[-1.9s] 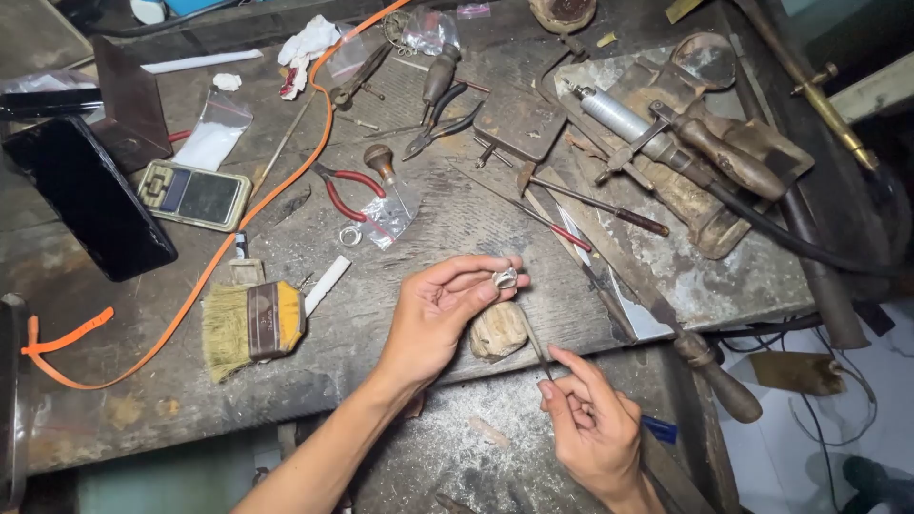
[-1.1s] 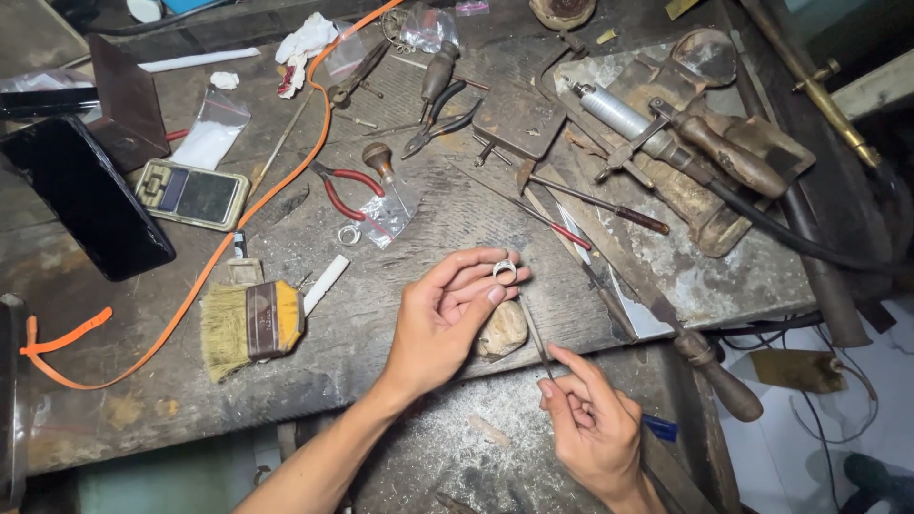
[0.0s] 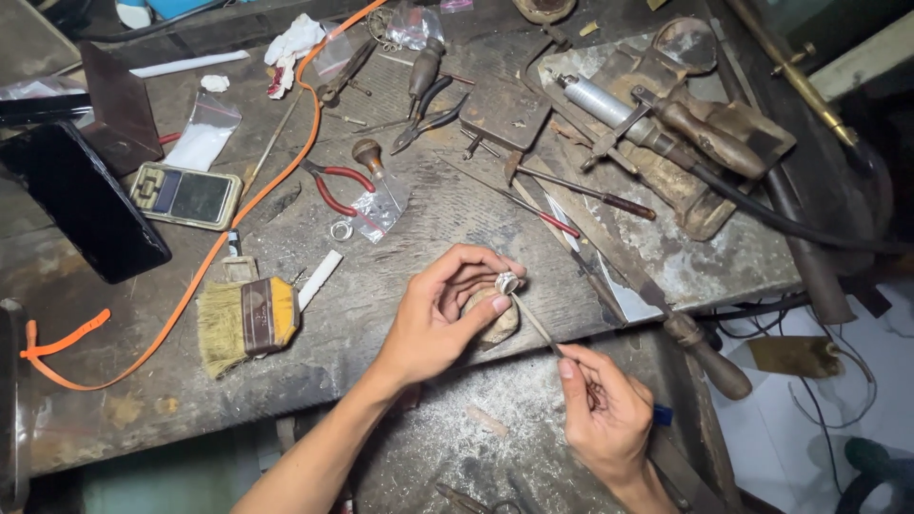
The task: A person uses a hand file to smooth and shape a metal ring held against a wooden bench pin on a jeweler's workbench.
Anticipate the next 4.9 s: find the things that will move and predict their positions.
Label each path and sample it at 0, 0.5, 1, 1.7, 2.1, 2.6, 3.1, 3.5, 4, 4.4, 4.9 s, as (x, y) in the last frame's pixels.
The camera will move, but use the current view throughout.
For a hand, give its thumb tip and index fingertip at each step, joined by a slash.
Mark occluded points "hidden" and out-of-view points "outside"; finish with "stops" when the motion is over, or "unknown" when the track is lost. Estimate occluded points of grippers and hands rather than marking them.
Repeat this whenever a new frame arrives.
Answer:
thin metal needle file: (548, 340) (544, 342) (541, 344) (520, 315) (525, 333) (518, 308) (529, 339) (531, 346) (533, 352) (534, 350) (521, 314)
left hand: (508, 303)/(503, 272) (508, 302)/(502, 279) (508, 307)/(510, 278) (499, 302)/(478, 271) (501, 303)/(473, 276) (500, 296)/(470, 276) (494, 296)/(460, 270) (497, 303)/(463, 281) stops
right hand: (563, 370)/(560, 351) (558, 375)/(557, 357) (552, 372)/(548, 348) (532, 344)/(525, 324) (533, 358)/(530, 337) (524, 329)/(522, 310) (537, 356)/(526, 342) (541, 370)/(530, 349) (541, 375)/(531, 356) (541, 377)/(533, 355) (526, 336)/(522, 316)

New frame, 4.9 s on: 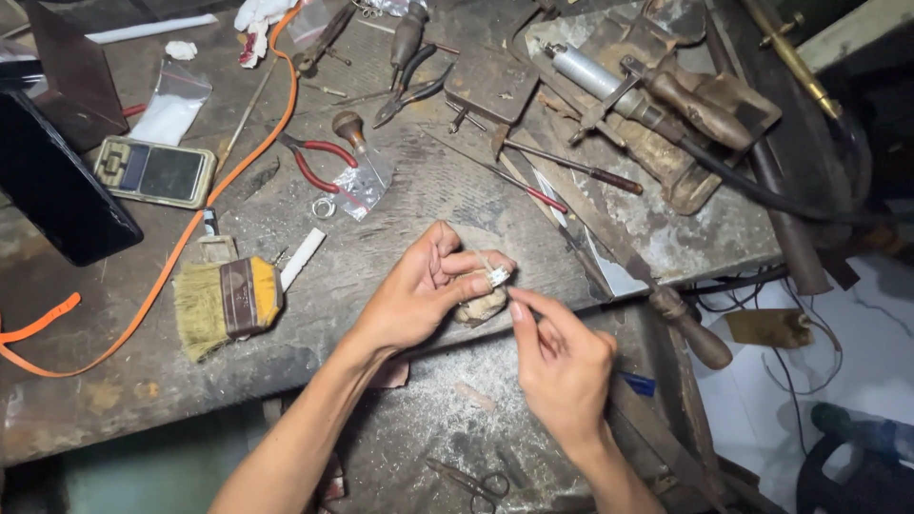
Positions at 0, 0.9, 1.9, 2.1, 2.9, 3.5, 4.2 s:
thin metal needle file: (508, 293) (520, 317) (520, 318) (513, 299) (525, 311) (518, 309) (515, 325)
right hand: (513, 314)/(510, 294) (524, 336)/(519, 315) (527, 335)/(515, 320) (521, 318)/(517, 300) (532, 328)/(528, 309) (522, 325)/(517, 308) (519, 346)/(512, 330)

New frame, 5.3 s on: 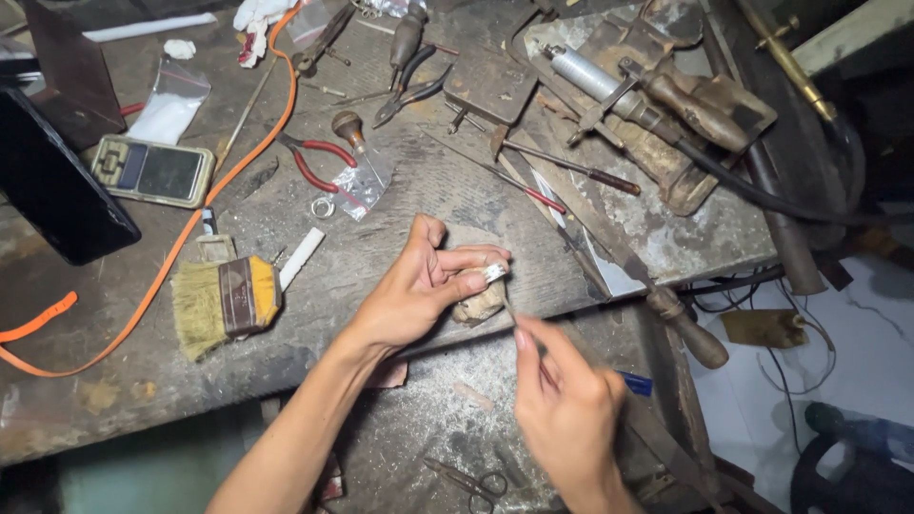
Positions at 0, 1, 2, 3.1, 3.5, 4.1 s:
thin metal needle file: (514, 321) (516, 314) (509, 289) (521, 322) (522, 323) (512, 297)
right hand: (518, 340)/(515, 319) (523, 329)/(516, 316) (517, 305)/(512, 287) (527, 343)/(522, 321) (529, 340)/(525, 323) (517, 310)/(512, 294)

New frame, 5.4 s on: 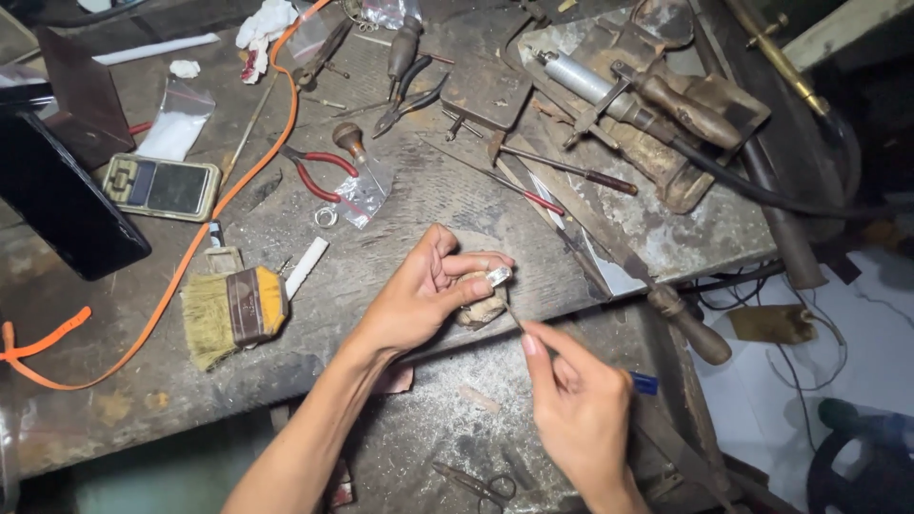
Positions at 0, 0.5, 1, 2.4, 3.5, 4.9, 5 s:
thin metal needle file: (521, 326) (517, 309) (509, 294) (508, 292) (519, 307) (510, 290) (521, 313)
right hand: (527, 350)/(523, 324) (522, 329)/(521, 305) (515, 317)/(513, 294) (512, 307)/(504, 291) (524, 321)/(516, 301) (520, 311)/(514, 291) (530, 336)/(523, 310)

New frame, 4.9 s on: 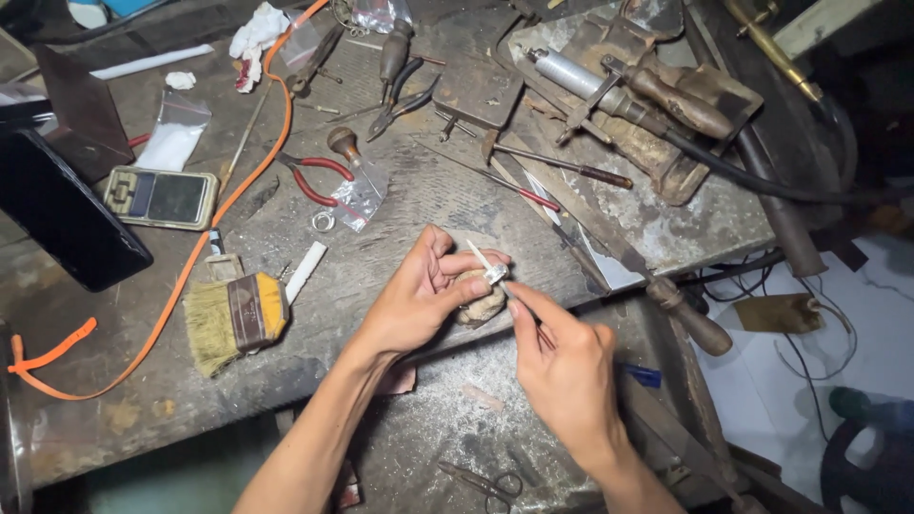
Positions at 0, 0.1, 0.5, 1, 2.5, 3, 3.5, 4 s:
thin metal needle file: (504, 287) (516, 310) (531, 322) (536, 328) (522, 320) (520, 324) (504, 298) (500, 287)
left hand: (484, 282)/(444, 268) (485, 281)/(444, 266) (486, 287)/(446, 262) (498, 288)/(493, 260) (484, 280)/(469, 249) (482, 284)/(447, 260) stops
right hand: (515, 307)/(508, 288) (525, 332)/(518, 307) (538, 345)/(530, 318) (552, 360)/(541, 335) (535, 343)/(523, 324) (532, 346)/(524, 326) (512, 317)/(505, 297) (507, 308)/(505, 288)

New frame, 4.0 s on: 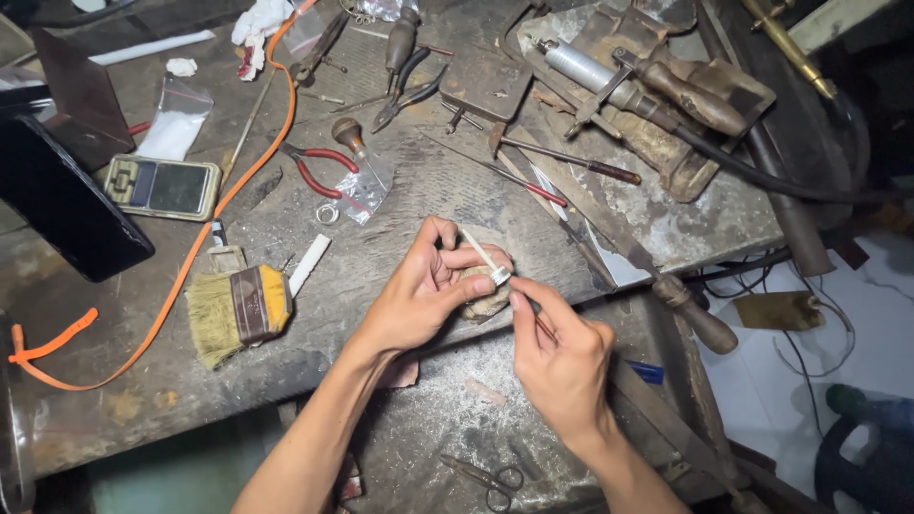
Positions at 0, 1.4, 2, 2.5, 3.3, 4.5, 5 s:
thin metal needle file: (506, 283) (511, 292) (508, 284) (523, 314) (530, 317) (537, 329) (530, 312)
right hand: (513, 304)/(511, 284) (516, 309)/(510, 292) (516, 307)/(511, 286) (530, 334)/(523, 313) (544, 342)/(533, 326) (552, 348)/(542, 334) (538, 330)/(530, 317)

